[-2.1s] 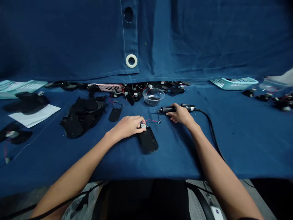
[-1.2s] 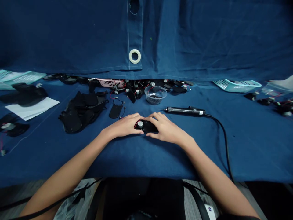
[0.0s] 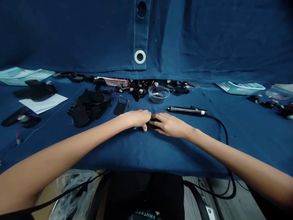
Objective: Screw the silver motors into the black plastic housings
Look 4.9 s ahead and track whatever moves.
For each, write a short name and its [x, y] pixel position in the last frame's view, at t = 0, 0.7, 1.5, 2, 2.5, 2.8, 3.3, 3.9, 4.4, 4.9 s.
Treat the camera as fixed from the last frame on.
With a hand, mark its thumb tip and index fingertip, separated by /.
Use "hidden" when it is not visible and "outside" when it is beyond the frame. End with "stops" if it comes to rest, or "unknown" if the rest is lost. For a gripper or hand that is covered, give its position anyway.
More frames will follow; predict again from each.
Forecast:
black electric screwdriver: [187, 111] [187, 111] [187, 111] [187, 112] [187, 109] [202, 106] [197, 97] [193, 99] stops
left hand: [147, 130]/[147, 121] [146, 123]/[146, 121] [147, 129]/[149, 120] [145, 129]/[147, 121] [144, 129]/[146, 121] [155, 118]/[152, 112] [160, 98]/[164, 94] [158, 97]/[158, 97] [163, 95]/[162, 96] [161, 94]/[162, 95]
right hand: [156, 130]/[149, 123] [158, 129]/[148, 126] [158, 129]/[149, 126] [174, 109]/[178, 110] [184, 105]/[180, 109] [200, 101]/[195, 103] [200, 93]/[194, 97] [196, 95]/[190, 98] stops

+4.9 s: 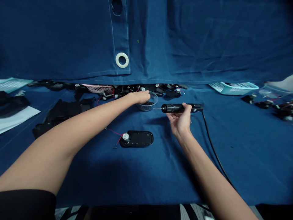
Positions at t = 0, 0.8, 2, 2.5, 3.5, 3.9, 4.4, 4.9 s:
black electric screwdriver: [182, 108] [174, 111] [162, 115] [163, 115] [168, 112] [172, 104] [173, 95] [166, 104]
tiny screw: hidden [140, 114] [139, 119] [136, 118] [140, 122] [139, 110] [136, 110] [134, 129]
left hand: [148, 102]/[149, 102] [138, 113]/[142, 106] [139, 122]/[138, 119] [134, 120]/[133, 116] [130, 124]/[133, 120] [130, 149]/[134, 131] stops
right hand: [184, 103]/[178, 107] [176, 105]/[170, 110] [164, 109]/[158, 114] [165, 109]/[158, 114] [168, 106]/[162, 110] [169, 99]/[164, 101] [169, 90]/[166, 95] [161, 103]/[159, 108]

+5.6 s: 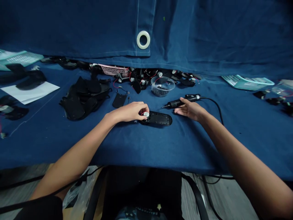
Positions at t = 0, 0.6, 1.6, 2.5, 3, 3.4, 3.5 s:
black electric screwdriver: [182, 101] [183, 103] [183, 103] [202, 93] [201, 57] [178, 63] [177, 63]
tiny screw: [158, 109] [158, 108] [158, 108] [166, 103] [161, 106] [153, 109] hidden
left hand: [146, 118]/[147, 115] [147, 117]/[148, 114] [150, 122]/[156, 110] [152, 124]/[156, 112] stops
right hand: [180, 99]/[178, 105] [157, 131]/[151, 121] [160, 126]/[149, 121] [199, 90]/[200, 89] [196, 61]/[195, 64] [167, 73]/[173, 66] [163, 78]/[173, 66]

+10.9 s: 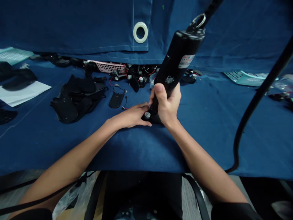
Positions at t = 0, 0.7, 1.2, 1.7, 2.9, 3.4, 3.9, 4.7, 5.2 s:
black electric screwdriver: [174, 67] [173, 68] [174, 67] [175, 68] [186, 78] [250, 57] [187, 101] stops
black plastic housing with silver motor: [156, 119] [156, 119] [156, 119] [156, 119] [159, 120] [159, 119] [159, 108] [155, 99] [154, 101]
left hand: [152, 125]/[153, 110] [152, 125]/[153, 112] [152, 125]/[152, 112] [152, 125]/[152, 112] [152, 126]/[151, 115] [153, 126]/[156, 112] [150, 116]/[155, 99] [148, 101]/[142, 90] [146, 103]/[144, 92]
right hand: [156, 84]/[158, 76] [150, 81]/[152, 85] [151, 81]/[154, 87] [151, 81]/[150, 83] [151, 114]/[150, 114] [180, 85]/[176, 92] unknown

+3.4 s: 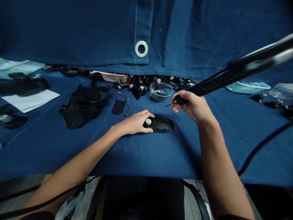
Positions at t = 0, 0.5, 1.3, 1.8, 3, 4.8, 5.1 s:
black electric screwdriver: [229, 75] [184, 109] stops
black plastic housing with silver motor: [159, 125] [159, 115] [155, 106] [154, 108] [186, 82] hidden hidden
left hand: [153, 131]/[156, 118] [151, 122]/[155, 107] [148, 108]/[143, 98] [147, 110]/[145, 100] [152, 80]/[150, 76] [93, 107]/[83, 100] [88, 116]/[75, 106]

